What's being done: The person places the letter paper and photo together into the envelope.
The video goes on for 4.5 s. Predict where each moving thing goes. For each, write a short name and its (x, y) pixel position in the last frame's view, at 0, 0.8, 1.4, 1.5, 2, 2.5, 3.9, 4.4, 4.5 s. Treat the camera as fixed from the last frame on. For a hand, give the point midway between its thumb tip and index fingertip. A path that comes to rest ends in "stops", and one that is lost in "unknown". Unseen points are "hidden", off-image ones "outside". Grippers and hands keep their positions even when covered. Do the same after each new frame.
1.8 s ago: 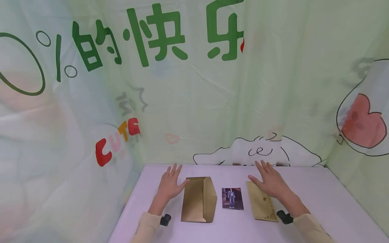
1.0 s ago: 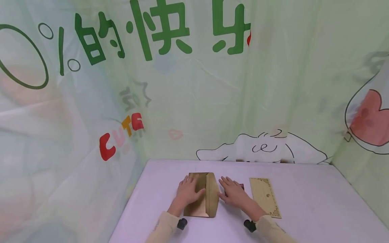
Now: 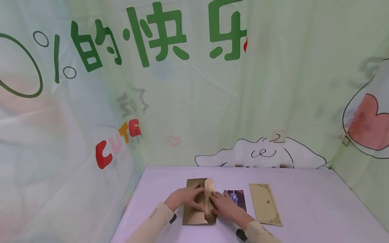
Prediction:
photo of a person: (235, 200) (235, 200) (235, 200) (235, 200) (235, 201) (236, 200) (241, 190) (237, 192) (235, 192)
right hand: (219, 203) (224, 198) (236, 196) (239, 195) (250, 192) (249, 195) (258, 182) (253, 183) (252, 183)

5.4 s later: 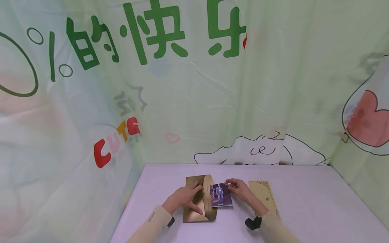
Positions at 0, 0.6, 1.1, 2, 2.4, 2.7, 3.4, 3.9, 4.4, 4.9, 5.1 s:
photo of a person: (221, 195) (213, 197) (209, 199) (205, 201) hidden hidden hidden hidden hidden hidden hidden
right hand: (236, 185) (229, 186) (223, 187) (213, 190) (211, 192) (211, 192) (227, 189) (248, 191) (271, 192) (274, 193) (275, 192)

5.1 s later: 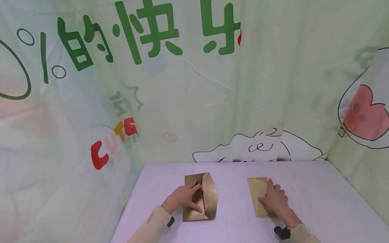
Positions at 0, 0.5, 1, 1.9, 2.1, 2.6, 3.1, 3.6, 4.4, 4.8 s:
tan decorated letter paper: (262, 197) (263, 198) (261, 192) (243, 191) (238, 192) (227, 192) (218, 193) (212, 194) (209, 195) (207, 195)
right hand: (273, 188) (281, 189) (278, 184) (259, 183) (254, 184) (242, 183) (234, 184) (228, 186) (225, 186) (219, 188)

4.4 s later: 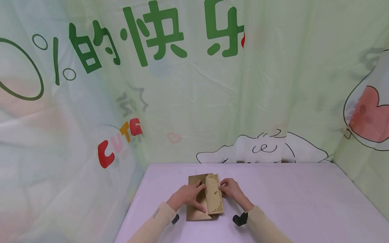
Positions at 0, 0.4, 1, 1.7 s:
right hand: (229, 187) (222, 188) (216, 189) (214, 187)

